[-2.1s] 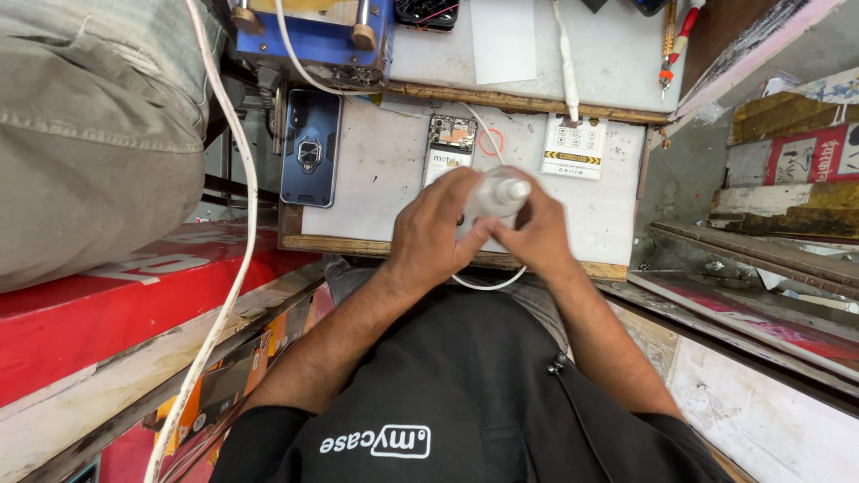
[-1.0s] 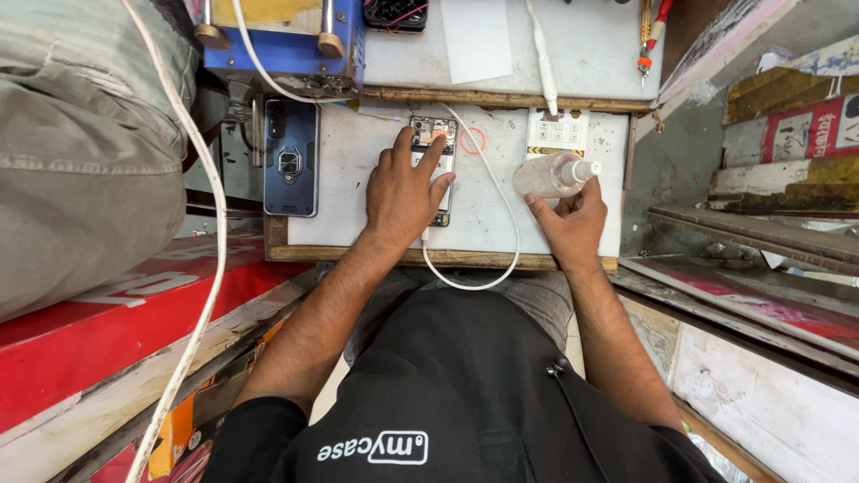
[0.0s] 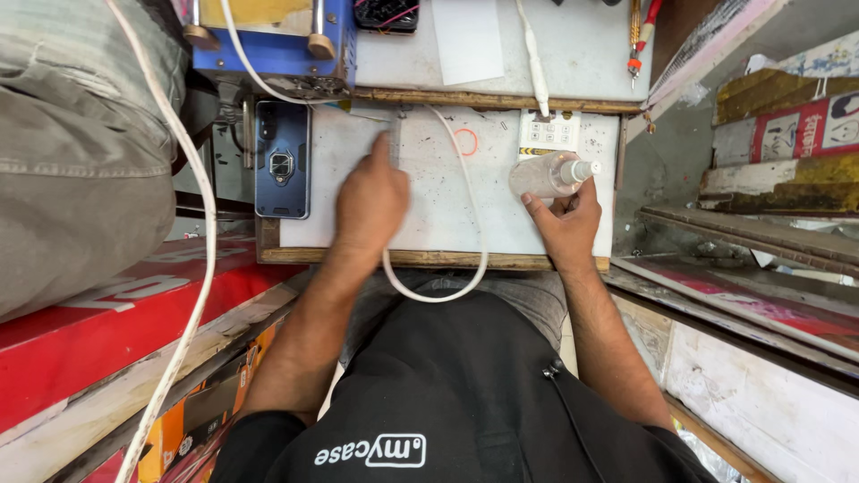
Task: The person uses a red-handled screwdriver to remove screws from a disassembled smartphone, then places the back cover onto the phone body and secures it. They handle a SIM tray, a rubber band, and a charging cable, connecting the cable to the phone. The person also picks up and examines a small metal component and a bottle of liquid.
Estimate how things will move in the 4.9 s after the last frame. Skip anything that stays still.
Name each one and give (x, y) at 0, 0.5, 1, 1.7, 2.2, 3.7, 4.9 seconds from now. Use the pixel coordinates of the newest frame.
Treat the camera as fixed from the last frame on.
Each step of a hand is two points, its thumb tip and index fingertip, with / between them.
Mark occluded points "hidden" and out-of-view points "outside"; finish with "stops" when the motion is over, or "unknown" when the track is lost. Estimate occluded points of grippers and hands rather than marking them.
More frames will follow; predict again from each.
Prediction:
clear spray bottle: (549, 176) (547, 176) (510, 181) (472, 203) hidden hidden outside
black smartphone with open back: (389, 164) (353, 172) stops
white charging cable: (475, 199) (435, 198) (424, 191) stops
white toothbrush: (534, 56) (534, 56) (534, 56) (534, 56) (534, 56) (487, 215) (490, 223)
small metal phone component: hidden hidden hidden hidden (544, 205) (519, 180) (527, 181)
left hand: (396, 170)/(380, 131) (334, 174)/(324, 142) (453, 295)/(454, 266) (477, 224)/(474, 165) outside (476, 235)/(499, 190) (480, 241)/(508, 201)
right hand: (528, 198)/(563, 163) (528, 198)/(563, 167) (495, 205)/(521, 167) (463, 217)/(475, 168) (580, 159)/(541, 151) (536, 139)/(512, 127) (549, 140)/(531, 133)

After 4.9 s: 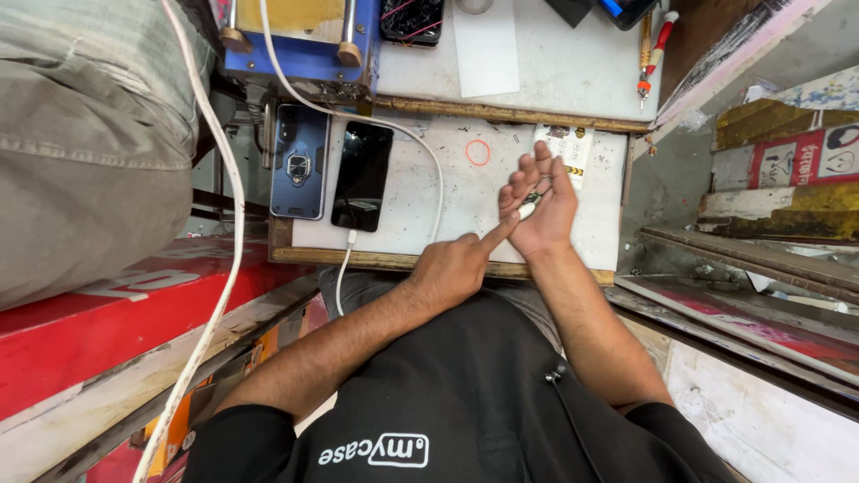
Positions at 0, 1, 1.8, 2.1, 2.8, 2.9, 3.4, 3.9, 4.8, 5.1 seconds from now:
white toothbrush: (499, 232) (494, 203) (504, 218) (503, 215) (495, 224) (482, 230) (493, 204) (433, 251) (468, 226) (491, 217)
small metal phone component: (534, 195) (523, 207) (534, 187) (536, 181) (527, 185) (528, 194) (514, 201) (499, 208) (505, 209) (511, 210)
left hand: (486, 252)/(515, 212) (493, 223)/(488, 186) (489, 239)/(518, 196) (487, 240)/(514, 196) (478, 252)/(503, 207) (475, 248)/(489, 204) (495, 219)/(493, 197) (423, 264)/(426, 252) (455, 254)/(474, 212) (474, 243)/(501, 207)
right hand: (556, 156)/(539, 148) (563, 163)/(529, 152) (566, 148)/(544, 161) (565, 150)/(541, 154) (552, 153)/(531, 160) (561, 153)/(538, 159) (534, 175)/(504, 168) (539, 172)/(501, 174) (533, 179)/(503, 153) (543, 176)/(491, 159)

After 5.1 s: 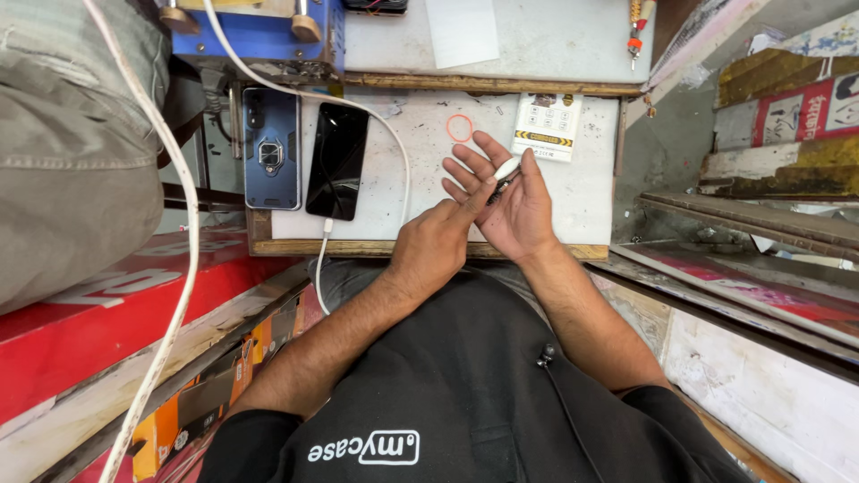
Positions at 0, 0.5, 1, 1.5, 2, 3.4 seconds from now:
white toothbrush: (475, 197) (469, 200) (473, 205) (463, 215) (464, 214) (456, 184)
small metal phone component: (501, 186) (498, 196) (500, 192) (503, 187) (521, 176) (479, 185)
left hand: (464, 222)/(490, 184) (455, 222)/(488, 184) (451, 228)/(486, 191) (444, 242)/(476, 201) (449, 241)/(478, 202) (468, 191)/(464, 184)
right hand: (532, 149)/(477, 134) (548, 150)/(480, 140) (555, 146)/(490, 129) (517, 157)/(502, 122) (540, 147)/(535, 114) (502, 175)/(483, 166)

